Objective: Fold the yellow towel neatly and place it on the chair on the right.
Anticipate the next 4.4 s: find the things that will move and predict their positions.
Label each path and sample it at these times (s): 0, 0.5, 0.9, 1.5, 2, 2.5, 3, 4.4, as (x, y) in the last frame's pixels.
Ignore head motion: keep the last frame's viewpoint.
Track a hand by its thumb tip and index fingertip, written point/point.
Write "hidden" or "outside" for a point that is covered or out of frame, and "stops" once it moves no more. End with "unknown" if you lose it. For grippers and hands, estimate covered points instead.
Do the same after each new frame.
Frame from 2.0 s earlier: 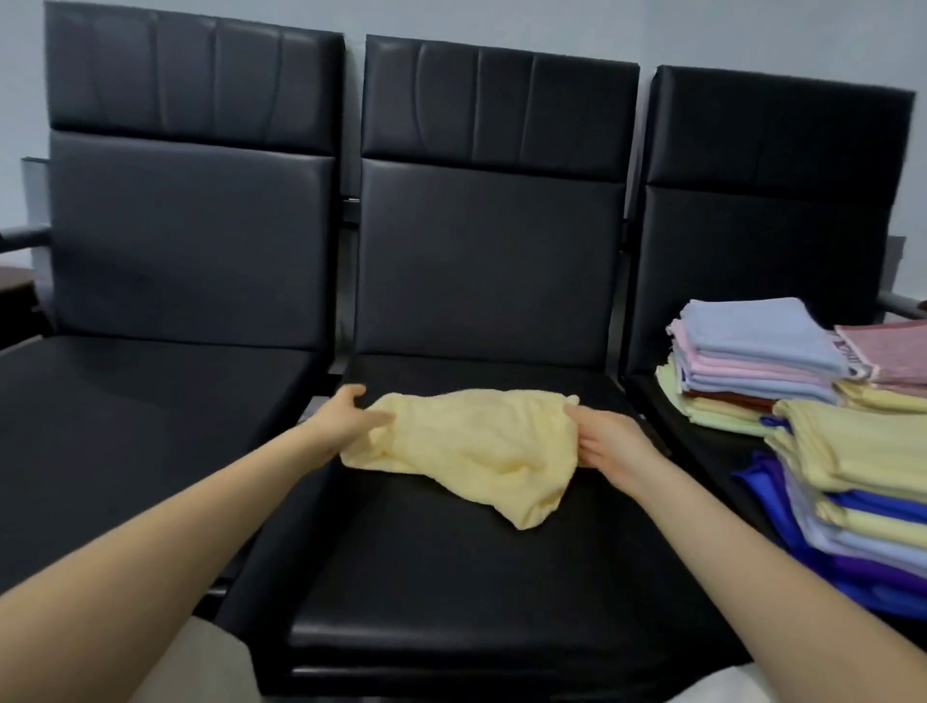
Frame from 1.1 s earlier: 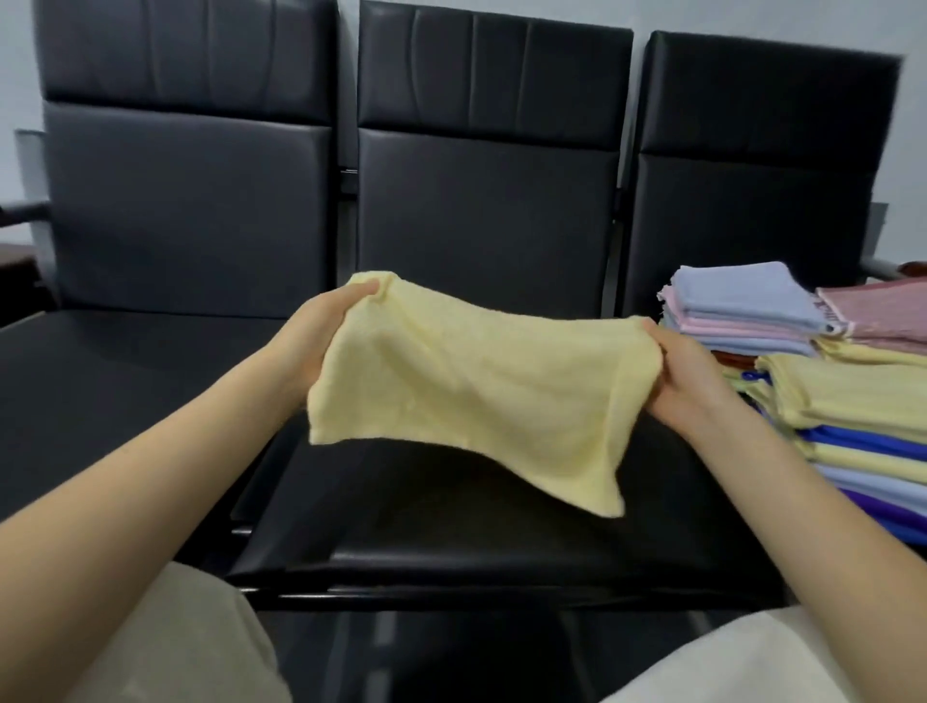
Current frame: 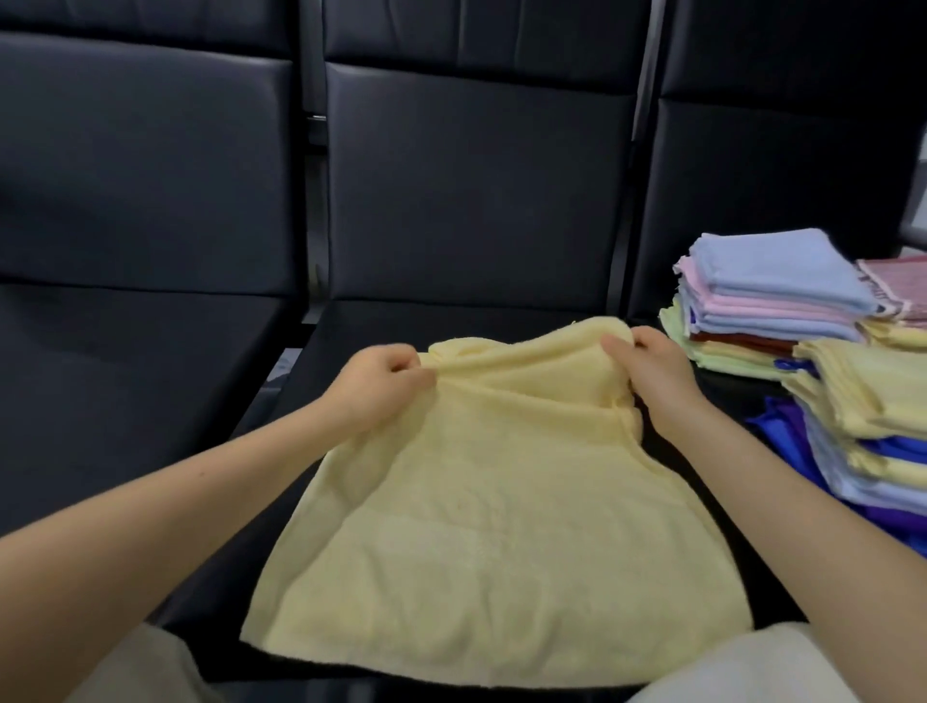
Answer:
yellow towel: (500, 507) (492, 525) (496, 522) (487, 502) (486, 537) (488, 528) (484, 527) (482, 510)
left hand: (432, 372)/(410, 388) (385, 345)/(375, 369) (423, 375)/(412, 415) (368, 310)/(358, 328) (423, 359)/(411, 368) (400, 362)/(409, 363) (402, 327)/(408, 335) (441, 515)/(447, 483)
right hand: (600, 336)/(605, 353) (545, 389)/(549, 395) (559, 360)/(573, 368) (573, 331)/(581, 353) (555, 400)/(574, 387) (570, 383)/(582, 388) (573, 376)/(572, 373) (516, 483)/(535, 471)

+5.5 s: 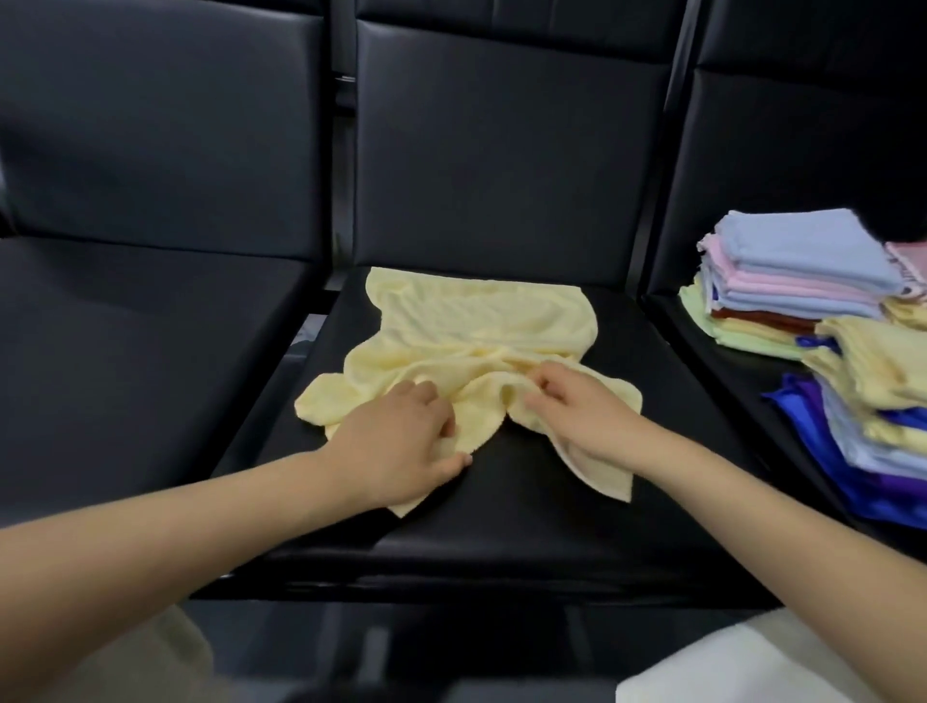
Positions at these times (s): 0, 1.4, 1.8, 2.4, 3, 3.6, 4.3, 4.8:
yellow towel: (475, 365) (482, 445) (499, 414) (488, 426) (486, 429) (484, 390) (544, 224) (508, 428)
left hand: (473, 446)/(454, 423) (433, 378)/(401, 398) (395, 311)/(388, 333) (385, 311)/(380, 319) (384, 329)/(373, 327) (394, 254)/(392, 276) outside (389, 242)/(379, 253)
right hand: (514, 388)/(518, 400) (548, 386)/(552, 418) (625, 313)/(617, 316) (587, 327)/(586, 337) (569, 348)/(573, 349) (605, 277)/(602, 264) outside (631, 267)/(620, 247)

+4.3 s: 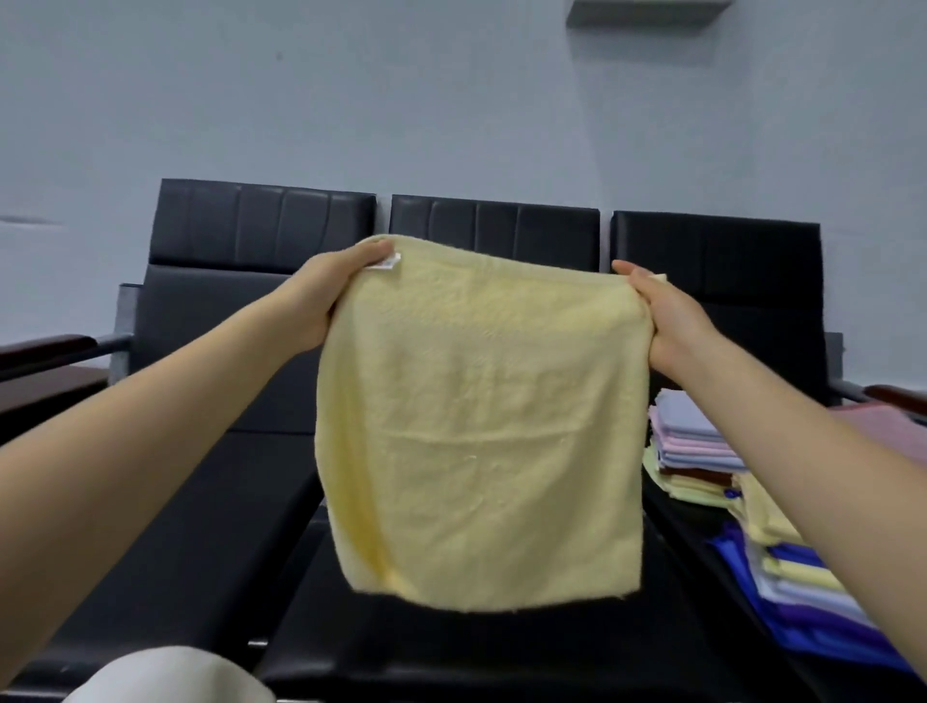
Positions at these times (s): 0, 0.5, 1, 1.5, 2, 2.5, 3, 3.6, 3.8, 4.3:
yellow towel: (485, 428) (488, 574) (493, 573) (472, 538) (483, 541) (478, 540) (472, 539) (463, 539) (469, 531) (488, 539)
left hand: (397, 248)/(404, 262) (399, 430)/(392, 438) (397, 445)/(389, 434) (432, 551)/(393, 576) (411, 593)/(374, 615) (389, 583)/(390, 600) (340, 521)/(349, 529) (432, 591)/(428, 585) (436, 557)/(417, 548) (413, 549)/(387, 569)
right hand: (628, 274)/(610, 265) (572, 440)/(564, 425) (570, 465)/(581, 443) (472, 539)/(473, 549) (473, 638)/(479, 624) (471, 626)/(479, 619) (480, 614)/(490, 614) (534, 608)/(514, 591) (596, 578)/(587, 579) (629, 524)/(623, 510)

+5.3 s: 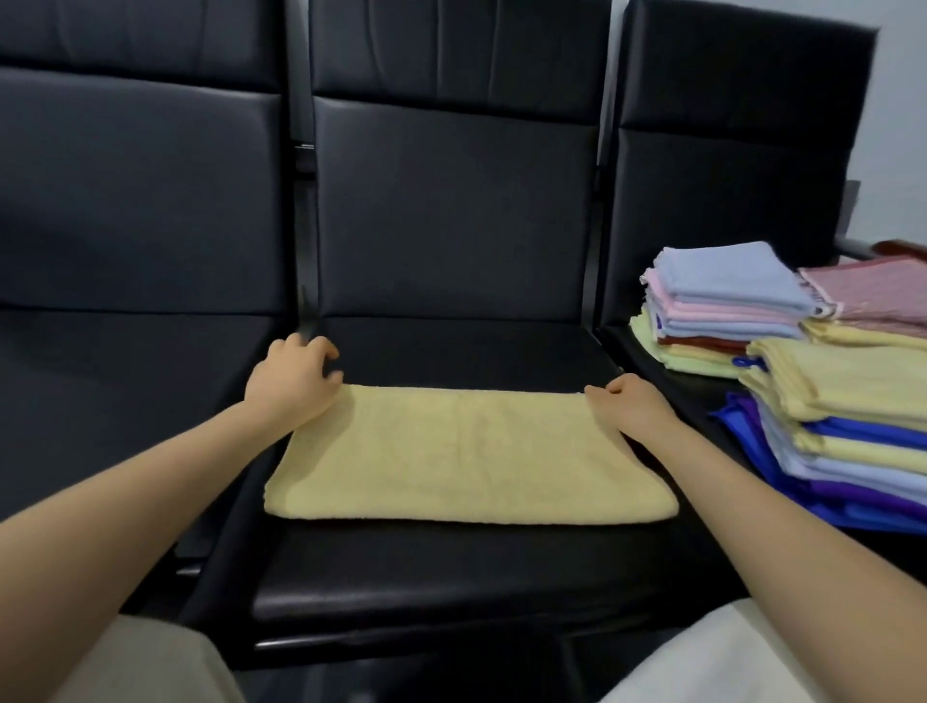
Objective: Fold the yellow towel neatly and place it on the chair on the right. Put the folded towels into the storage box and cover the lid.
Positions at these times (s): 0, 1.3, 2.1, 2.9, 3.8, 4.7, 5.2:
yellow towel: (466, 455) (421, 448) (397, 454) (904, 345) (852, 396) (513, 310) (606, 163)
stack of yellow, blue and purple towels: (840, 428) (840, 428) (840, 428) (840, 428) (857, 481) (519, 377) (615, 220)
left hand: (339, 365)/(332, 346) (396, 370)/(405, 371) (380, 404)/(363, 419) (876, 294)/(836, 289) (841, 387)/(804, 435) (495, 305)/(499, 326) (588, 133)/(566, 177)
right hand: (587, 388)/(614, 407) (473, 418)/(479, 409) (414, 422)/(431, 422) outside (919, 405)/(860, 430) (541, 324)/(536, 341) (655, 118)/(630, 178)

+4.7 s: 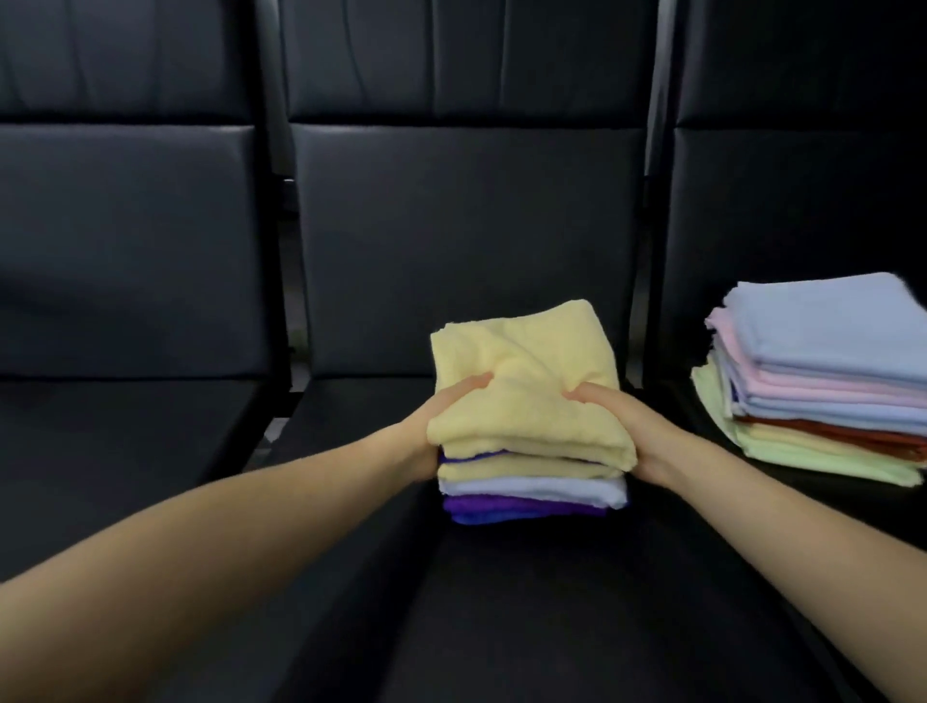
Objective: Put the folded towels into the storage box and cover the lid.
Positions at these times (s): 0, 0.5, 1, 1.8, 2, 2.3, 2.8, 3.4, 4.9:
yellow towel: (524, 380) (644, 201) hidden hidden hidden outside outside outside outside
stack of yellow, blue and purple towels: (532, 475) (629, 367) hidden hidden hidden outside outside outside hidden
left hand: (498, 380)/(505, 404) (620, 150)/(590, 209) unknown
right hand: (561, 400)/(557, 419) (725, 122)/(684, 207) unknown

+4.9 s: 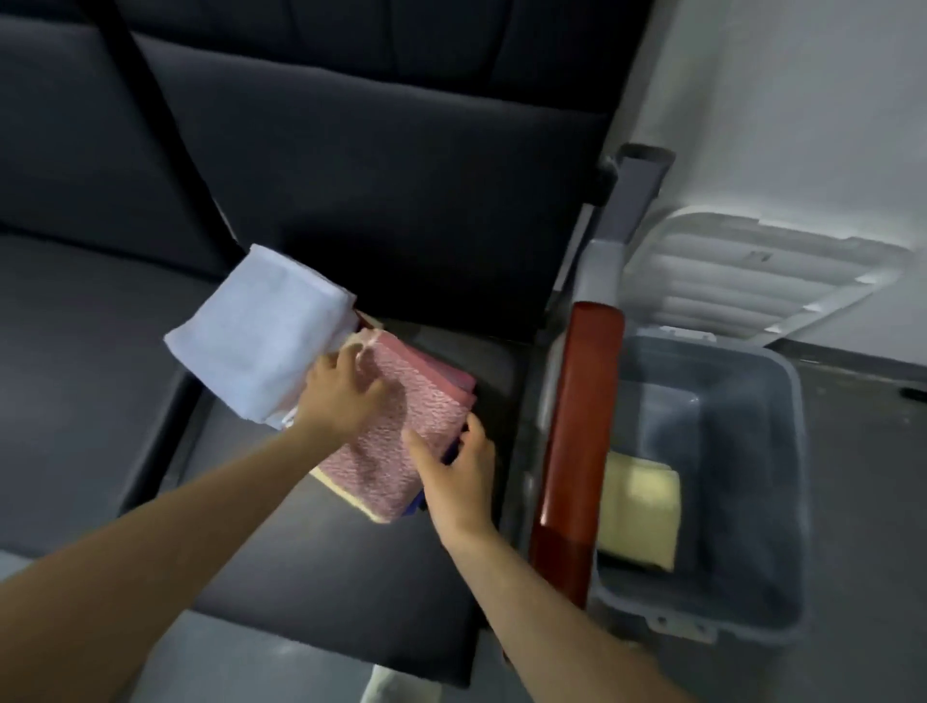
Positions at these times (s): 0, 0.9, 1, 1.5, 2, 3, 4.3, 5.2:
towel stack with speckled pink top: (394, 428) (388, 420) (391, 419) (379, 430) (393, 432) outside (655, 414) (749, 388)
left hand: (390, 374)/(362, 348) (387, 384)/(376, 395) (387, 381)/(378, 393) (369, 395)/(380, 396) (379, 395)/(387, 394) outside/(836, 472) (618, 401)/(605, 397) (426, 209)/(424, 183)
right hand: (412, 430)/(456, 411) (405, 416)/(413, 420) (410, 418)/(415, 420) (408, 428)/(422, 420) (431, 411)/(430, 412) outside (654, 407)/(645, 408) (605, 309)/(599, 316)

